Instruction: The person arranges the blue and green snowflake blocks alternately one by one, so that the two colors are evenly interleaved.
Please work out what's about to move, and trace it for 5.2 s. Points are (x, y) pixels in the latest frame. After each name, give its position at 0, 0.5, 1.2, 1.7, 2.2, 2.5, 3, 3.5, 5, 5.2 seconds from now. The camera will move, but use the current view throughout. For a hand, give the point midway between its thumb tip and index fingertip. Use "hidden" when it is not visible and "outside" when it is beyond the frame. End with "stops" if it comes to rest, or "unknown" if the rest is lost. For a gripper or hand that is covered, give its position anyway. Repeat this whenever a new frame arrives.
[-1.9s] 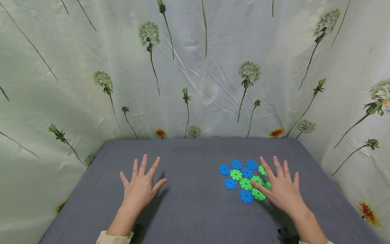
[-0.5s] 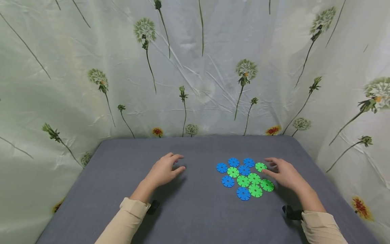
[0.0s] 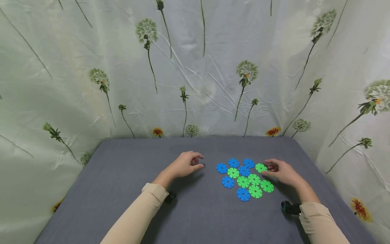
blue snowflake block: (222, 168) (222, 168) (221, 168) (221, 168) (217, 167) (212, 167) (207, 165) (205, 167) (202, 165) (201, 166)
left hand: (202, 164) (215, 164) (225, 170) (225, 171) (220, 171) (216, 170) (208, 167) (205, 169) stops

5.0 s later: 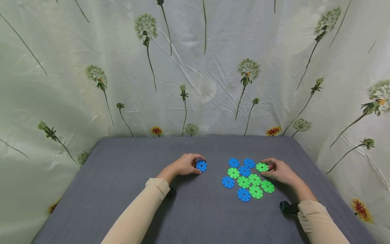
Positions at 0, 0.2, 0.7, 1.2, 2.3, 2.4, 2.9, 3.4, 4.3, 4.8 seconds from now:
blue snowflake block: (202, 165) (202, 166) (200, 166) (193, 163) (141, 157) (140, 158) (142, 160) stops
green snowflake block: (262, 167) (262, 167) (262, 167) (262, 168) (262, 168) (261, 168) (262, 168) (262, 168) (254, 159) (233, 151)
left hand: (202, 168) (202, 169) (201, 169) (194, 165) (142, 158) (141, 159) (143, 161) stops
right hand: (261, 170) (261, 170) (261, 170) (261, 171) (260, 171) (260, 171) (260, 171) (260, 171) (252, 161) (232, 153)

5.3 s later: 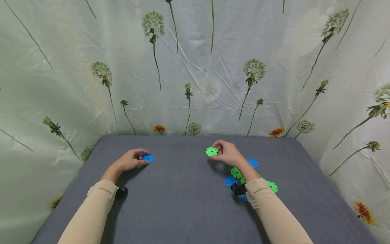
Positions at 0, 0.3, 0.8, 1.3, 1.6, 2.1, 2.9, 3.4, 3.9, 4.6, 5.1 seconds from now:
green snowflake block: (211, 152) (198, 153) (178, 155) (165, 159) (161, 162) stops
right hand: (209, 154) (195, 155) (175, 157) (161, 161) (158, 164) (156, 163) (158, 162) stops

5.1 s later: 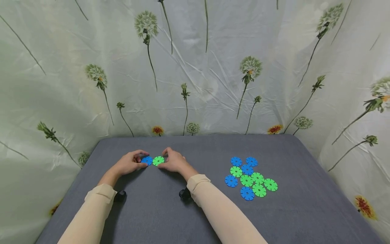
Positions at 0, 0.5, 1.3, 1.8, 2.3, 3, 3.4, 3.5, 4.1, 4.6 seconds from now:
left hand: (146, 161) (149, 158) (158, 161) stops
right hand: (158, 161) (169, 159) (203, 163) (220, 174) (227, 181) (228, 184) (227, 184) stops

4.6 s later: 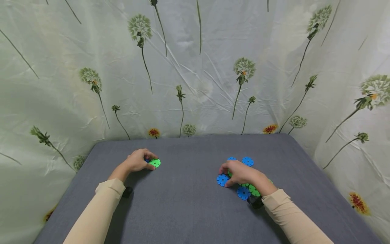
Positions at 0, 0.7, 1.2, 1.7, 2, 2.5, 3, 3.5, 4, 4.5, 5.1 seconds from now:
blue snowflake block: (223, 180) (221, 180) (222, 181) (216, 178) (207, 171) (190, 164) (177, 162) (168, 162) stops
right hand: (221, 183) (219, 184) (219, 185) (213, 180) (205, 175) (187, 166) (174, 165) (166, 164) stops

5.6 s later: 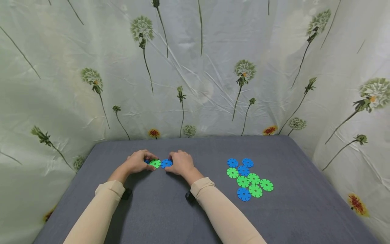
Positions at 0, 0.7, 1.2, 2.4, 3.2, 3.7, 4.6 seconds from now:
left hand: (155, 165) (155, 165) (155, 166) (164, 165) stops
right hand: (165, 165) (165, 165) (167, 165) (206, 163) (228, 173) stops

